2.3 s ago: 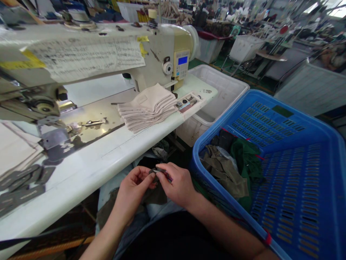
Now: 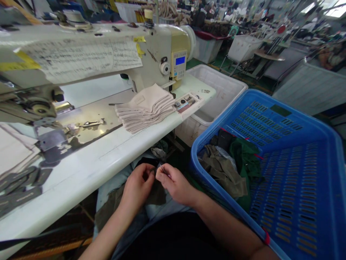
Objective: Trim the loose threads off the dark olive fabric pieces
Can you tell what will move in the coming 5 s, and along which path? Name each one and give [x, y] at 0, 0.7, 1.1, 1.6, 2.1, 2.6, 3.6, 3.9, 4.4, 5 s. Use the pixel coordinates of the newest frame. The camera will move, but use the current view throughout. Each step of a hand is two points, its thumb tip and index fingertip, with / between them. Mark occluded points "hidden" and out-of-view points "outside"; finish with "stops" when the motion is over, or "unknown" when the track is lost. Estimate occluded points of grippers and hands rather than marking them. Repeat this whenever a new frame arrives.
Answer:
thread snips: [162, 167] [159, 172] [159, 173] [170, 161] [168, 162] [166, 162] [168, 167] [159, 177] [171, 171] [158, 174]
small dark olive label: [155, 173] [152, 173] [151, 173] [150, 174] [153, 171] [151, 172] [146, 174] [145, 174] [145, 177] [140, 174]
left hand: [156, 172]/[155, 171] [158, 173]/[151, 175] [156, 173]/[150, 176] [151, 174]/[146, 175] [149, 175]/[149, 171] [153, 174]/[149, 176] [143, 179]/[145, 178] [145, 178]/[147, 175] [142, 183]/[145, 183] [146, 174]/[138, 178]
right hand: [158, 173]/[158, 178] [158, 171]/[157, 172] [157, 172]/[155, 173] [164, 161]/[164, 169] [156, 166]/[160, 171] [156, 164]/[155, 173] [152, 174]/[152, 170] [149, 179]/[146, 177] [158, 171]/[159, 175] [157, 165]/[151, 162]

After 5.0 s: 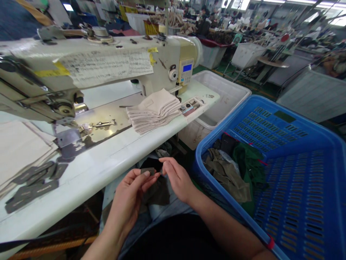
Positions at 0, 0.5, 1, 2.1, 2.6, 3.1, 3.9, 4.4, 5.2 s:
thread snips: [164, 173] [165, 176] [165, 175] [166, 173] [166, 161] [165, 174] [170, 172] [169, 172] [162, 180]
small dark olive label: [148, 172] [149, 172] [149, 172] [151, 173] [154, 173] [151, 174] [155, 175] [82, 173] hidden
dark olive fabric piece: [158, 194] [158, 194] [158, 194] [158, 194] [158, 194] [158, 194] [158, 194] [158, 194] [153, 187]
left hand: [154, 173]/[146, 176] [155, 174]/[146, 176] [154, 174]/[147, 177] [158, 175]/[150, 178] [157, 176]/[150, 178] [158, 174]/[149, 178] [160, 176]/[155, 175] [77, 175]/[85, 167] [129, 219]/[143, 195]
right hand: [164, 165]/[157, 162] [158, 174]/[155, 163] [159, 172]/[156, 162] [159, 173]/[158, 171] [165, 165]/[163, 170] [160, 175]/[159, 171] [158, 171]/[159, 176] [159, 174]/[161, 181] [156, 181]/[154, 181]

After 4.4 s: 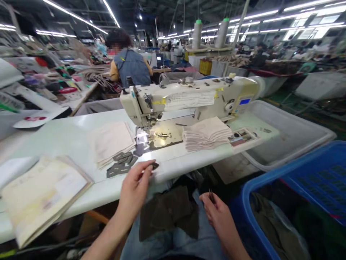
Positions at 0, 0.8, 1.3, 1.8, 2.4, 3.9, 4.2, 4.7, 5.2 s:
thread snips: [211, 196] [199, 200] [197, 205] [206, 201] [216, 210] [210, 202] [211, 203] [206, 205] [203, 196]
dark olive fabric piece: [178, 209] [182, 204] [175, 203] [185, 208] [182, 202] [185, 207] [184, 207] [183, 207] [182, 207]
left hand: [153, 167]/[155, 162] [163, 224]/[179, 207] [167, 197]/[171, 193] [169, 201]/[171, 215] [188, 204]/[182, 189] [193, 207]/[188, 218] [191, 202]/[188, 212] [189, 201]/[186, 214] [188, 201]/[186, 212]
right hand: [202, 193]/[200, 202] [193, 199]/[191, 197] [181, 209]/[184, 199] [193, 199]/[192, 200] [196, 212]/[195, 204] [198, 197]/[197, 201] [200, 195]/[199, 198] [195, 199]/[194, 201] [192, 192]/[192, 196]

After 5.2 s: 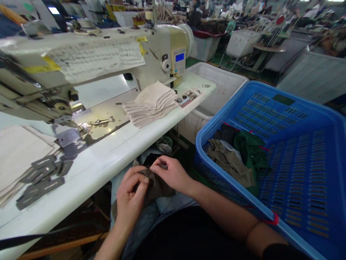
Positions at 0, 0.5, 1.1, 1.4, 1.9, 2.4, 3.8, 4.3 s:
thread snips: [163, 165] [163, 161] [164, 177] [164, 177] [164, 173] stops
left hand: [147, 177]/[148, 187] [148, 176]/[152, 182] [150, 177]/[152, 183] [151, 178]/[154, 183] [153, 179]/[155, 181] [151, 178]/[154, 183] [149, 177]/[152, 183] [152, 179]/[154, 185]
right hand: [151, 167]/[152, 171] [165, 163]/[161, 161] [154, 177]/[153, 183] [155, 177]/[154, 183] [154, 175]/[160, 182] [155, 171]/[158, 178] [157, 176]/[160, 179] [156, 176]/[161, 180]

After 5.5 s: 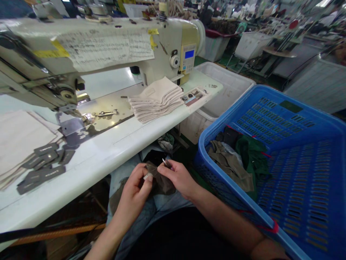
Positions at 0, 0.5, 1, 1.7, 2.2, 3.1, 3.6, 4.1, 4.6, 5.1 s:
thread snips: [167, 164] [165, 168] [162, 168] [166, 169] [165, 164] [163, 164] [162, 166] [162, 170] [163, 170] [159, 172]
dark olive fabric piece: [159, 181] [156, 180] [154, 179] [158, 181] [156, 179] [157, 180] [154, 178] [154, 179] [155, 180] [152, 178]
left hand: [152, 174]/[150, 185] [153, 175]/[155, 179] [152, 175]/[155, 178] [153, 177]/[158, 177] [149, 179]/[152, 180] [154, 181]/[152, 193] [148, 173]/[148, 179] [151, 176]/[151, 181] [153, 178]/[155, 179] [150, 180]/[151, 183]
right hand: [157, 167]/[161, 172] [159, 169]/[158, 171] [154, 171]/[156, 174] [154, 171]/[159, 171] [155, 165]/[157, 170] [152, 169]/[158, 173] [161, 167]/[159, 171] [154, 172]/[156, 176] [152, 173]/[157, 174] [152, 174]/[154, 175]

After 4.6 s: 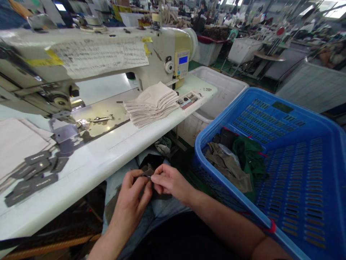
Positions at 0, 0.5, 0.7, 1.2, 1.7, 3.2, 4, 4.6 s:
thread snips: [160, 174] [156, 177] [161, 167] [155, 167] [156, 174] hidden [160, 173] [159, 167]
left hand: [150, 183]/[152, 184] [147, 185]/[148, 188] [142, 184]/[144, 190] [146, 181]/[146, 192] [145, 180]/[147, 183] [147, 181]/[149, 185] [150, 180]/[149, 188] [146, 178]/[145, 187]
right hand: [149, 178]/[154, 178] [149, 178]/[151, 180] [151, 168]/[153, 175] [145, 172]/[153, 176] [149, 177]/[151, 180] [151, 170]/[153, 172] [149, 173]/[150, 176] [146, 172]/[151, 175]

